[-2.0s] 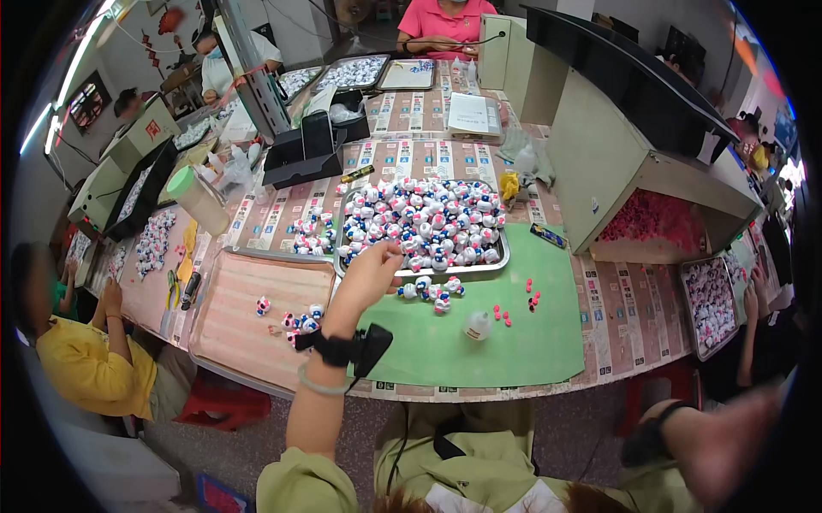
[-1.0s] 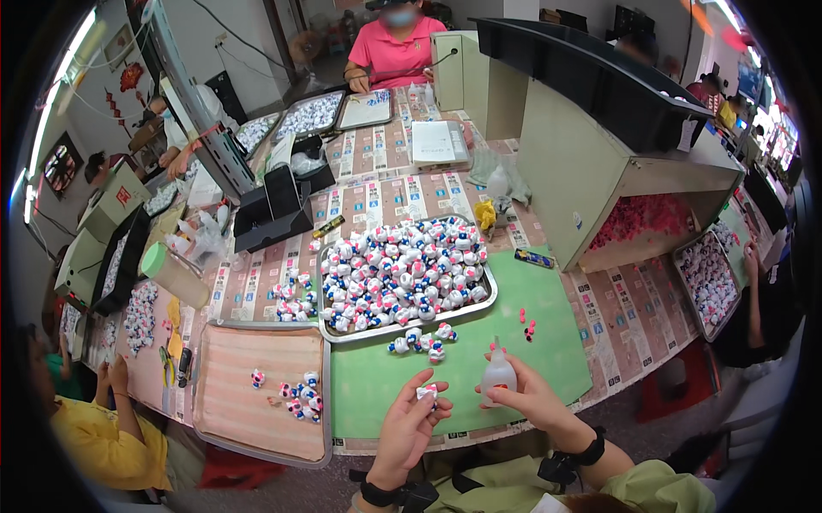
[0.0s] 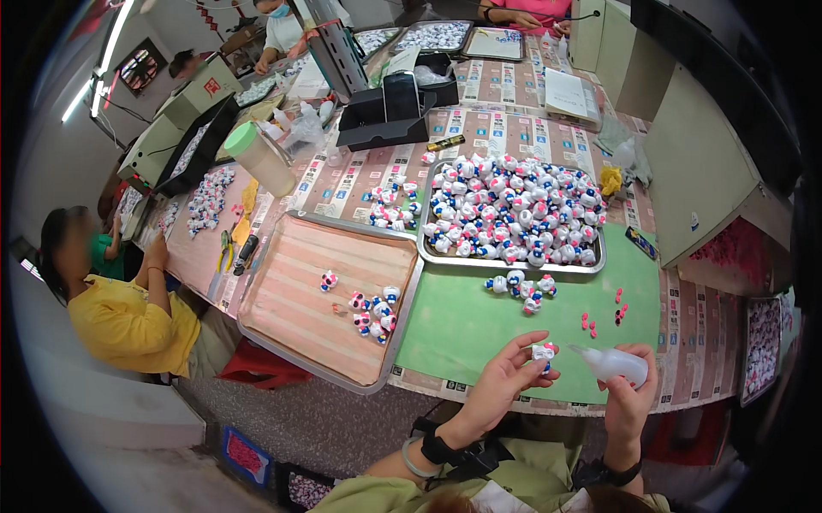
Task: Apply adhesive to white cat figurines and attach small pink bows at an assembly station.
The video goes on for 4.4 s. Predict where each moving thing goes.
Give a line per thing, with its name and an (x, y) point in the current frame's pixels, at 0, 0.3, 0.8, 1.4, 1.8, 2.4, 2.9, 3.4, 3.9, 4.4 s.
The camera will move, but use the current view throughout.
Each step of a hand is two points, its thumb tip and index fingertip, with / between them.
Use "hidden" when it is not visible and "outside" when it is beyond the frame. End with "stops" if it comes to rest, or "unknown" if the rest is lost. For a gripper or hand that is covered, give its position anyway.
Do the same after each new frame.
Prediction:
translucent glue bottle: (619, 367) (629, 366) (629, 382) (619, 382) (630, 379) (622, 382) (645, 279) (637, 279) stops
white cat figurine: (543, 355) (547, 354) (546, 357) (547, 359) (544, 357) (542, 358) (528, 350) (547, 355) (561, 368) (563, 375)
small pink plastic bow: (618, 318) (618, 318) (618, 318) (618, 318) (618, 318) (618, 318) (618, 318) (618, 311) (577, 364) (577, 375)
left hand: (541, 362)/(546, 337) (548, 368)/(550, 337) (548, 375)/(547, 342) (550, 377)/(549, 344) (545, 372)/(546, 341) (543, 373)/(541, 340) (533, 362)/(529, 332) (548, 370)/(548, 341) (562, 384)/(564, 353) (560, 384)/(565, 354)
right hand: (608, 379)/(625, 355) (614, 383)/(636, 354) (593, 411)/(633, 377) (585, 408)/(622, 375) (597, 405)/(636, 374) (592, 404)/(628, 375) (641, 287)/(657, 274) (616, 318)/(622, 313) (586, 380)/(584, 368) (580, 388)/(579, 367)

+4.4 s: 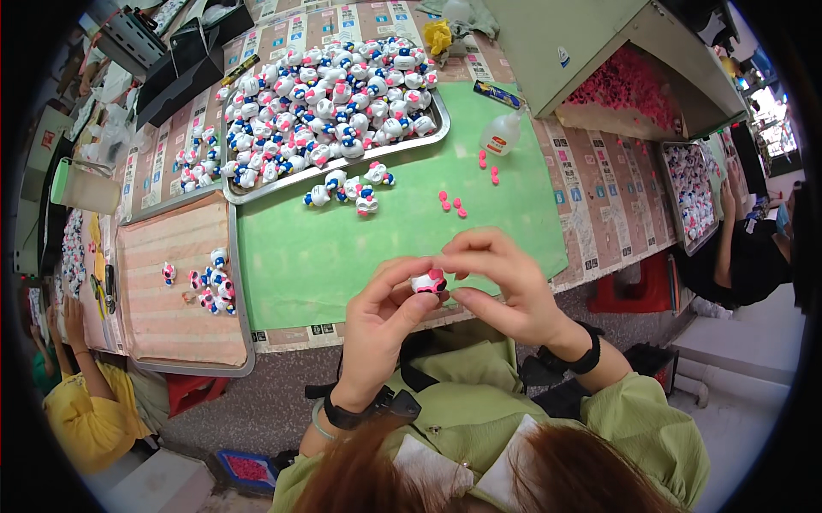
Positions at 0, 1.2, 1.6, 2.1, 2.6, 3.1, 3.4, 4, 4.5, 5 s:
white cat figurine: (428, 283) (443, 317) (434, 298) (429, 293) (433, 296) (429, 295) (426, 289) (392, 273) hidden hidden
small pink plastic bow: (439, 283) (453, 321) (439, 307) (433, 300) (434, 301) (431, 300) (425, 293) (375, 271) hidden hidden
left hand: (429, 297)/(423, 255) (443, 332)/(434, 310) (432, 317)/(425, 285) (430, 314)/(425, 276) (428, 312)/(434, 285) (425, 311)/(428, 286) (419, 306)/(418, 273) (366, 281)/(364, 249) (322, 239)/(313, 210) (376, 215)/(371, 193)
right hand: (458, 295)/(442, 269) (455, 323)/(448, 303) (450, 312)/(442, 278) (446, 306)/(436, 272) (449, 303)/(437, 279) (445, 304)/(435, 279) (442, 303)/(430, 271) (447, 286)/(451, 240) (516, 168)/(540, 128) (502, 144)/(502, 128)

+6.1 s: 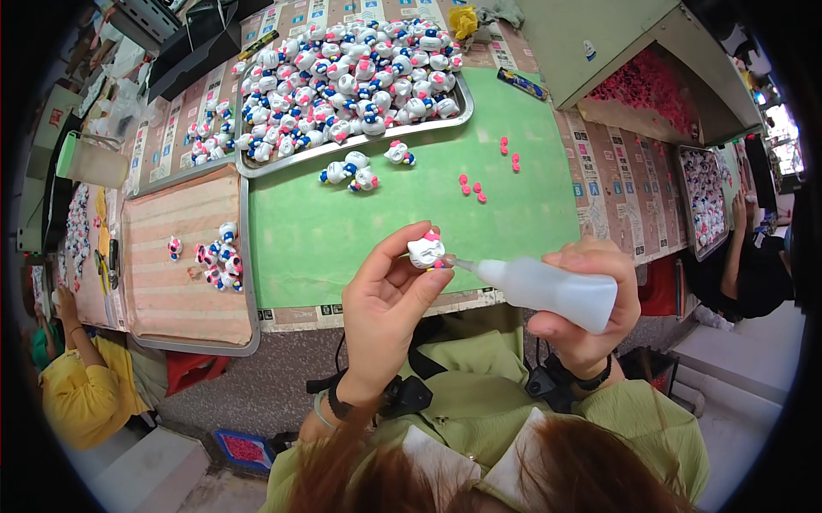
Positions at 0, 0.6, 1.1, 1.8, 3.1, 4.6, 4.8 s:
translucent glue bottle: (552, 290) (550, 286) (557, 281) (558, 165) stops
white cat figurine: (426, 251) (428, 251) (426, 253) (380, 240) (420, 266) (444, 256) (453, 263)
small pink plastic bow: (479, 192) (479, 192) (479, 192) (479, 192) (451, 218) (455, 252) (465, 270)
left hand: (443, 272)/(426, 224) (442, 274)/(427, 225) (434, 274)/(425, 228) (385, 256)/(370, 215) (432, 274)/(428, 237) (446, 274)/(444, 234) (448, 280)/(444, 241)
right hand: (512, 331)/(568, 259) (514, 326)/(564, 255) (518, 317)/(570, 252) (554, 170)/(578, 154) (458, 231)/(457, 223) (476, 272)/(462, 252) (471, 276)/(463, 242)

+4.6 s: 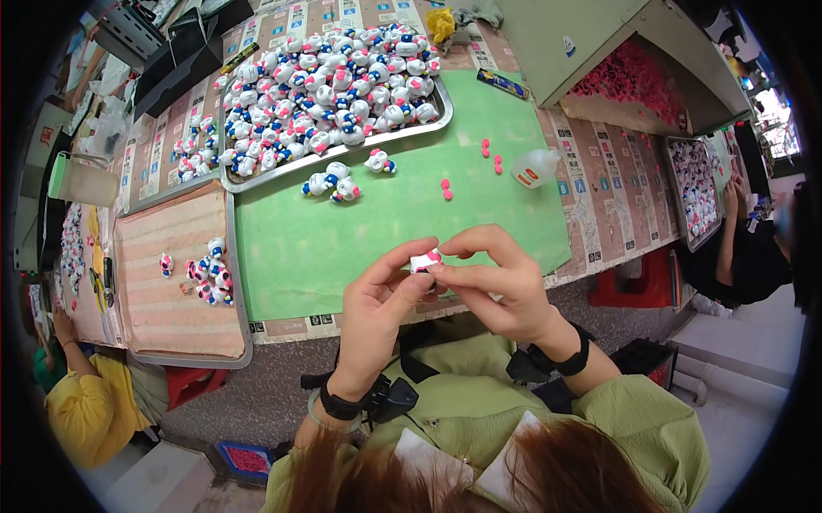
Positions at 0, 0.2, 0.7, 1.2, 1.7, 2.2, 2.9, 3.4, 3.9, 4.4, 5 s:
translucent glue bottle: (534, 168) (534, 168) (534, 168) (534, 168) (534, 168) (534, 168) (534, 168) (534, 168) (534, 168) (534, 168) (530, 227)
white cat figurine: (424, 264) (431, 271) (446, 296) (437, 281) (434, 287) (431, 292) (429, 275) (432, 277) (438, 279) (261, 266) (261, 266)
white cat figurine: (344, 191) (344, 191) (344, 191) (344, 191) (344, 191) (344, 191) (344, 191) (344, 191) (344, 191) (344, 191) (392, 255)
small pink plastic bow: (434, 260) (445, 278) (455, 302) (445, 290) (438, 296) (430, 301) (417, 272) (420, 277) (424, 278) (257, 264) (257, 264)
left hand: (428, 282)/(425, 241) (430, 288)/(425, 248) (443, 311)/(438, 281) (435, 299)/(428, 259) (432, 304)/(427, 265) (431, 309)/(425, 271) (409, 288)/(414, 238) (396, 271)/(420, 245) (412, 278)/(431, 255) (333, 220)/(317, 188) (395, 246)/(399, 232)
right hand: (459, 278)/(442, 260) (453, 283)/(444, 249) (462, 302)/(454, 280) (460, 296)/(448, 263) (457, 301)/(449, 268) (452, 304)/(446, 271) (440, 298)/(432, 251) (445, 296)/(442, 262) (445, 294)/(455, 266) (541, 183)/(570, 151) (526, 234)/(516, 194)

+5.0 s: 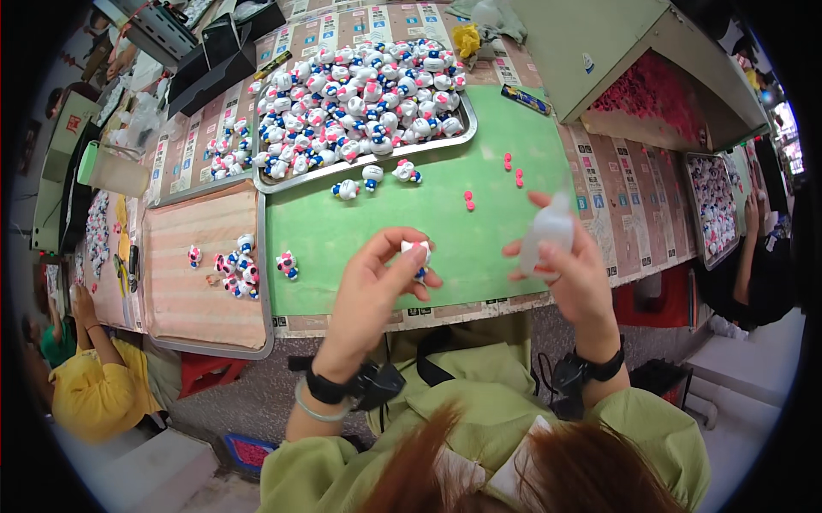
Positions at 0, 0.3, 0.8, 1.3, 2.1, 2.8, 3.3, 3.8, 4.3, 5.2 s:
translucent glue bottle: (547, 239) (529, 285) (527, 296) (524, 298) (535, 291) (571, 178) stops
white cat figurine: (416, 256) (426, 260) (429, 262) (432, 263) (427, 265) (409, 261) (434, 269) (459, 277) (455, 274) (453, 285)
small pink plastic bow: (519, 178) (519, 178) (519, 178) (519, 178) (519, 178) (519, 178) (520, 183) (465, 249) (462, 274) (463, 291)
left hand: (419, 250)/(423, 237) (431, 275)/(423, 236) (437, 283)/(428, 243) (440, 285)/(431, 244) (431, 285)/(426, 243) (414, 278)/(407, 241) (436, 286)/(434, 249) (461, 292)/(466, 259) (460, 292)/(459, 255) (453, 302)/(449, 269)
right hand: (543, 244)/(536, 206) (509, 312)/(537, 267) (496, 326)/(542, 272) (492, 326)/(535, 274) (501, 317)/(544, 270) (574, 186)/(596, 171) (521, 188)/(525, 182) (483, 255)/(474, 246) (483, 286)/(474, 271) (476, 295)/(464, 270)

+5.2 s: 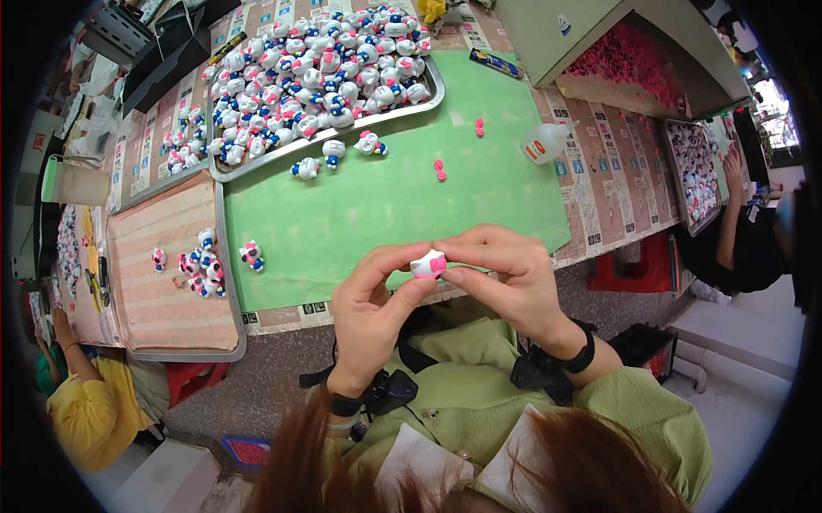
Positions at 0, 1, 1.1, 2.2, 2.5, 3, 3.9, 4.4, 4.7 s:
translucent glue bottle: (543, 144) (543, 144) (543, 144) (543, 144) (543, 144) (543, 144) (565, 170) (525, 268) (520, 273)
white cat figurine: (428, 265) (410, 263) (408, 261) (414, 259) (415, 257) (421, 259) (265, 249) stops
white cat figurine: (306, 168) (306, 168) (306, 168) (306, 168) (306, 168) (306, 168) (339, 198) (403, 245) (403, 243)
small pink plastic bow: (439, 272) (422, 270) (419, 269) hidden hidden (408, 257) (262, 247) stops
left hand: (429, 283)/(422, 247) (411, 280)/(406, 243) (408, 278)/(404, 239) (398, 255)/(421, 238) (394, 251)/(419, 235) (398, 256)/(412, 239) (346, 204)/(343, 176) (414, 266)/(400, 224) (411, 263)/(400, 225)
right hand: (455, 274)/(439, 248) (441, 286)/(423, 244) (439, 289)/(422, 245) (431, 283)/(426, 256) (429, 279)/(427, 256) (443, 265)/(447, 238) (546, 176)/(546, 145) (493, 303)/(533, 242) (486, 306)/(529, 247)

